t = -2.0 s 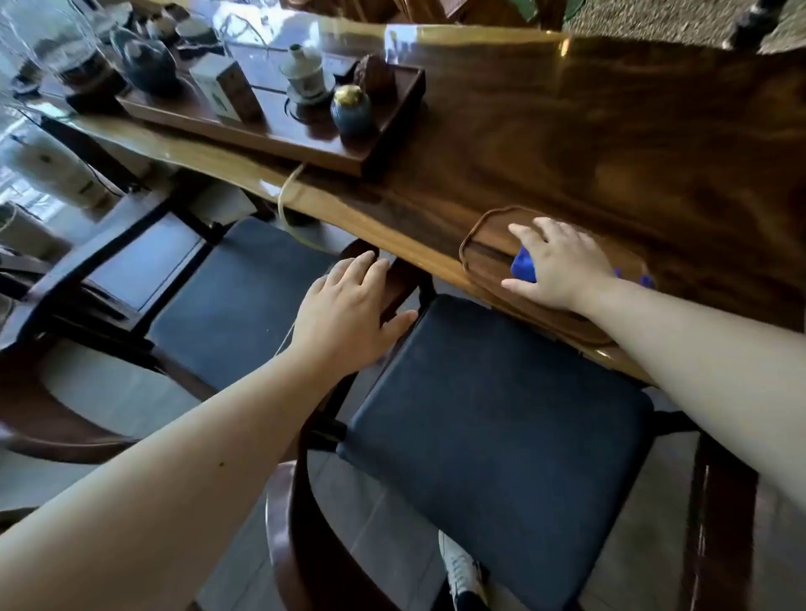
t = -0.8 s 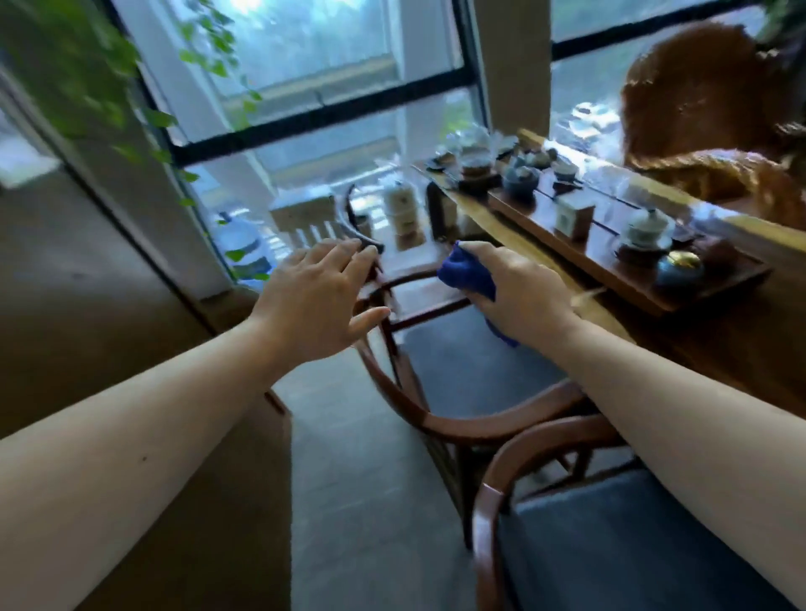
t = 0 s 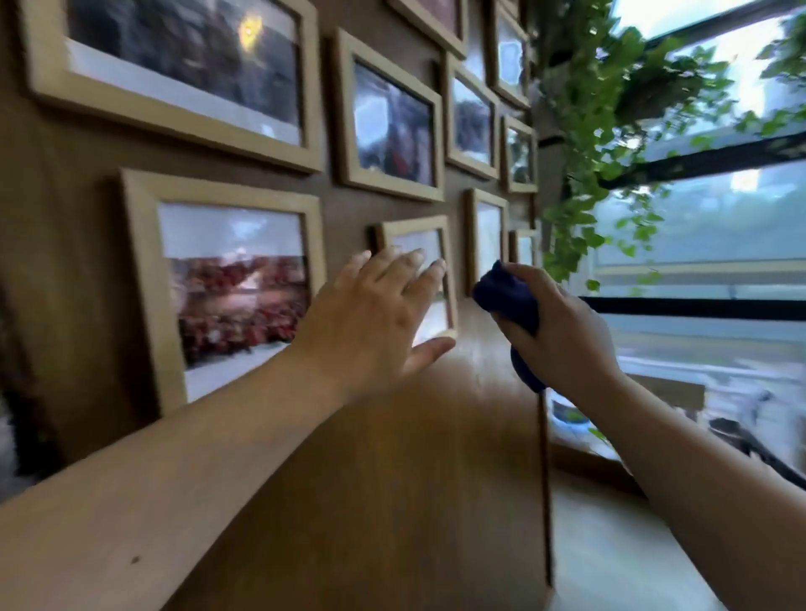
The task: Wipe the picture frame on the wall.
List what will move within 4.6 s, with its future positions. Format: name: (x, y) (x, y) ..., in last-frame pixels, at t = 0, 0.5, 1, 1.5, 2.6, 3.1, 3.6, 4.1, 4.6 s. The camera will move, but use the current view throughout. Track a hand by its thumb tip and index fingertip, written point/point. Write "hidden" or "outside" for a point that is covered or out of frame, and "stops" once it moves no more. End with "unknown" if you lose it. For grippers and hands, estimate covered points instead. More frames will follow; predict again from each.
blue rag: (509, 302) (322, 258) (252, 249) (283, 277) (305, 358) (421, 302) (437, 260) (420, 262) (420, 275)
left hand: (451, 337)/(426, 265) (209, 287)/(145, 215) (196, 315)/(135, 205) (191, 316)/(134, 201) (178, 282)/(139, 193) (346, 291)/(318, 210) (429, 278)/(412, 208) (405, 291)/(392, 216) (406, 290)/(394, 217)
right hand: (497, 314)/(503, 266) (317, 278)/(312, 225) (251, 276)/(243, 237) (281, 304)/(272, 269) (309, 388)/(291, 352) (417, 313)/(414, 271) (436, 268)/(433, 237) (419, 275)/(415, 253) (419, 289)/(412, 267)

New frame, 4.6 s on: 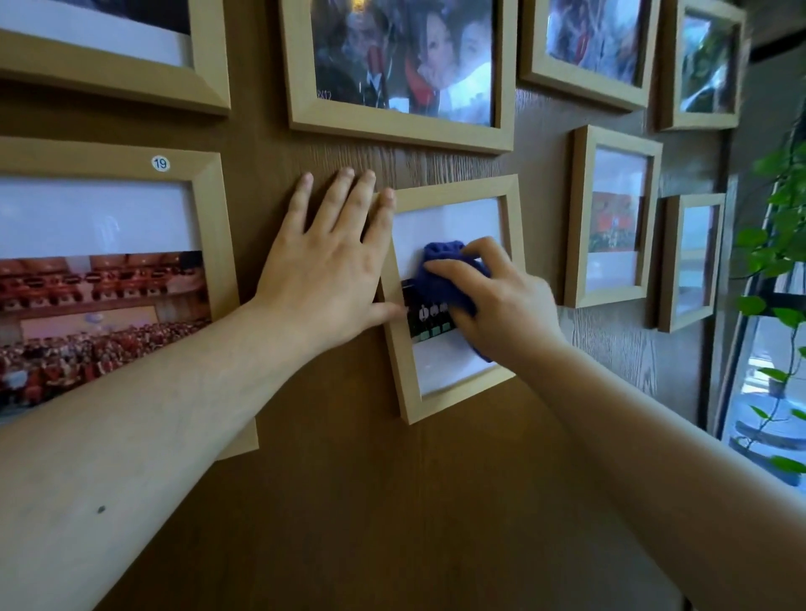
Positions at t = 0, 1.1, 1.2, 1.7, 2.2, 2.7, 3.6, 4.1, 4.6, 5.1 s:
blue rag: (447, 277) (514, 346) (507, 349) (461, 368) (607, 309) (655, 239) (640, 199) (633, 233) (635, 262) (631, 278)
left hand: (411, 303)/(389, 181) (406, 307)/(386, 187) (405, 307)/(385, 187) (403, 308)/(394, 190) (485, 291)/(475, 203) (607, 245)/(609, 156) (588, 234)/(594, 142) stops
right hand: (444, 300)/(436, 263) (516, 371)/(505, 343) (508, 375)/(497, 346) (469, 399)/(449, 360) (610, 334)/(592, 290) (657, 245)/(649, 210) (639, 208)/(636, 176) (634, 241)/(630, 216) (636, 274)/(625, 250) (636, 295)/(617, 274)

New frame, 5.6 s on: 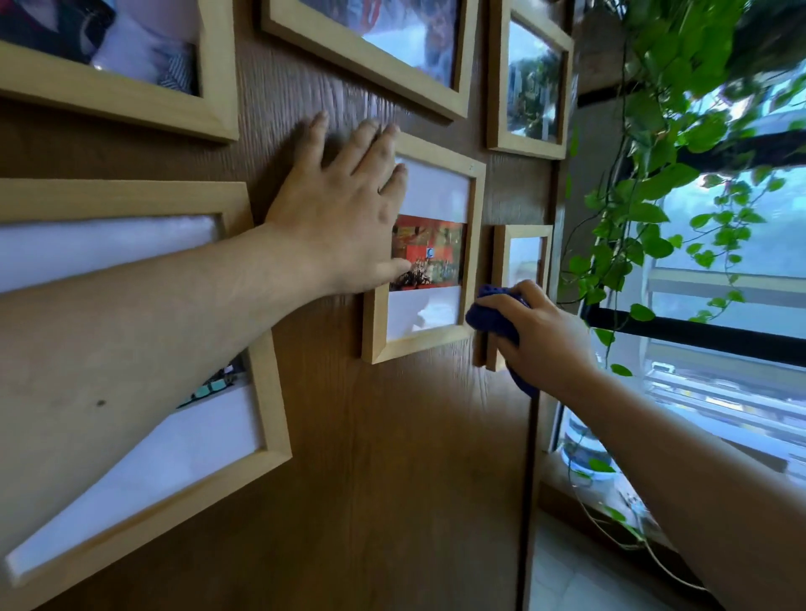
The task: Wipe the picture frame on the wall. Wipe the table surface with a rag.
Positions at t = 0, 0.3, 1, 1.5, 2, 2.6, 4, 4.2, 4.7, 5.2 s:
blue rag: (495, 317) (540, 317) (556, 276) (532, 272) (520, 280) (522, 304) (541, 339) (578, 342) outside hidden
left hand: (411, 260)/(400, 151) (489, 270)/(485, 179) (540, 277)/(541, 212) (513, 281)/(522, 218) (509, 285)/(522, 220) (508, 289)/(521, 218) (521, 289)/(525, 223) (555, 302)/(554, 244) (747, 472)/(739, 392) unknown
right hand: (494, 334)/(483, 297) (540, 325)/(533, 291) (556, 282)/(552, 253) (532, 280)/(533, 251) (518, 290)/(516, 259) (519, 317)/(518, 289) (544, 353)/(530, 328) (581, 353)/(575, 311) outside unknown

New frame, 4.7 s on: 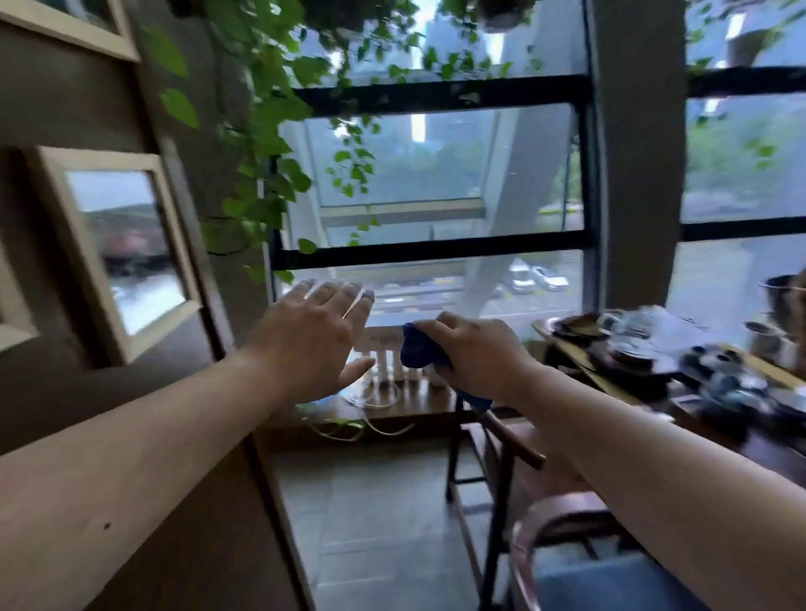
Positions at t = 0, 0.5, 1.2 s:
blue rag: (426, 350) outside hidden
left hand: (373, 358)/(357, 293) (758, 514)/(703, 419) outside
right hand: (435, 362)/(417, 324) outside/(801, 461) unknown

